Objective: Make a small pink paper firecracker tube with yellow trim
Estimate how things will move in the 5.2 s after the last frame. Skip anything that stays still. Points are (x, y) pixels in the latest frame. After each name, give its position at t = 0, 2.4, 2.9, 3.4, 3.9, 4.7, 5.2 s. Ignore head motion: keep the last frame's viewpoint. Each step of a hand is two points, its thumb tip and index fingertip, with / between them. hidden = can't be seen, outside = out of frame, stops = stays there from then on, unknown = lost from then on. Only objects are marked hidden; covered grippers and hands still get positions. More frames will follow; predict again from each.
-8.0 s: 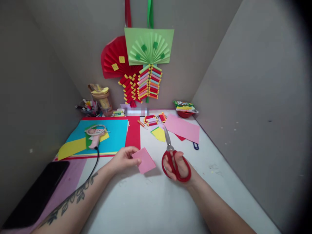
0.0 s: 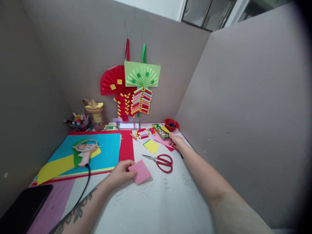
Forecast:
red-handled scissors: (160, 161) (160, 161) (160, 161) (158, 161) (162, 156) (176, 158) (176, 158)
pink paper square: (140, 172) (139, 166) (138, 160) (133, 159) (131, 158) (138, 162) (143, 166)
left hand: (137, 172)/(136, 171) (136, 168)/(135, 166) (136, 164)/(134, 161) (132, 161)/(129, 158) (131, 161)/(128, 158) (138, 166)/(136, 160) (144, 169)/(142, 163)

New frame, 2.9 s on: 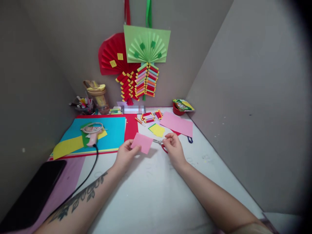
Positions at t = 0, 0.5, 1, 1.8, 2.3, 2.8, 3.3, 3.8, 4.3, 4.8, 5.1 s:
red-handled scissors: (162, 144) (164, 144) (168, 140) (182, 142) stops
pink paper square: (142, 143) (137, 142) (136, 141) (143, 145) (147, 149) (146, 147) (149, 155) (142, 145) (148, 151) (152, 163) (152, 163)
smaller pink paper piece: hidden hidden hidden hidden hidden hidden (155, 150) (157, 127) stops
left hand: (141, 146)/(139, 143) (137, 143)/(133, 141) (135, 143)/(132, 141) (143, 148)/(141, 142) (148, 152)/(146, 146) (149, 153)/(144, 144) (152, 158)/(145, 140) (142, 149)/(133, 136) (148, 156)/(143, 140) (135, 151)/(137, 149) (150, 164)/(153, 156)
right hand: (164, 140)/(165, 137) (165, 148)/(163, 140) (168, 145)/(168, 136) (166, 143)/(164, 138) (154, 150)/(157, 142) (159, 145)/(158, 144) (160, 151)/(162, 141) (163, 125)/(165, 119) (154, 150)/(156, 139) (162, 152)/(156, 146) (168, 143)/(163, 140)

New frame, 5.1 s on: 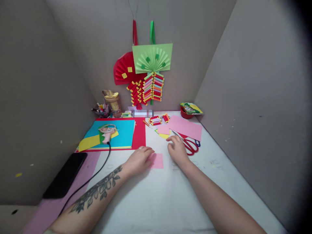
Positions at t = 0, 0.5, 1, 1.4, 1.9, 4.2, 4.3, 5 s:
long yellow paper strip: (93, 141) (93, 141) (91, 142) (97, 140) (146, 143) (149, 147) (148, 146) (170, 129)
left hand: (153, 161)/(156, 153) (135, 140)/(134, 138) (116, 139)/(117, 138) (116, 137)/(119, 128) (158, 161)/(167, 151) (142, 144)/(145, 143) (141, 143)/(144, 142) (154, 159)/(153, 154)
right hand: (171, 143)/(167, 140) (175, 142)/(171, 138) (171, 142)/(168, 141) (167, 143)/(165, 142) (163, 143)/(165, 138) unknown

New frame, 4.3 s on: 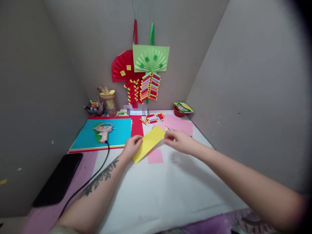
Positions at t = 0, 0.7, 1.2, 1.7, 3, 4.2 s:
pink paper square: (155, 156) (157, 156) (161, 170) stops
long yellow paper strip: (149, 143) (169, 125) (152, 133) (151, 132) (151, 129) (152, 128)
left hand: (142, 140)/(144, 140) (155, 154)/(153, 150) (152, 139)/(151, 136) (149, 133)/(146, 127) (148, 142)/(148, 146) (151, 144)/(152, 145)
right hand: (165, 146)/(168, 145) (180, 131)/(183, 130) (166, 137)/(167, 136) (163, 146)/(157, 146) (157, 142)/(157, 143) (160, 141)/(159, 138)

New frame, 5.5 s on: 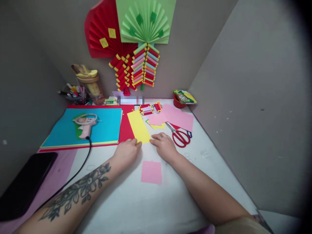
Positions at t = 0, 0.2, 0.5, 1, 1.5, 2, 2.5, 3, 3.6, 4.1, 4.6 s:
left hand: (136, 149)/(140, 146) (135, 149)/(138, 147) (136, 145)/(137, 142) (139, 141)/(139, 143) (138, 141)/(137, 142) (138, 141)/(138, 142) (145, 146)/(146, 145) (140, 146)/(142, 145) (133, 145)/(138, 142) (137, 147)/(141, 145) (138, 144)/(138, 144)
right hand: (157, 143)/(148, 142) (158, 142)/(151, 141) (153, 142)/(149, 139) (153, 141)/(151, 143) (152, 139)/(151, 140) (152, 138)/(152, 139) (154, 139)/(151, 137) (155, 145)/(148, 143) (160, 143)/(152, 137) (155, 147)/(149, 143) (153, 142)/(150, 141)

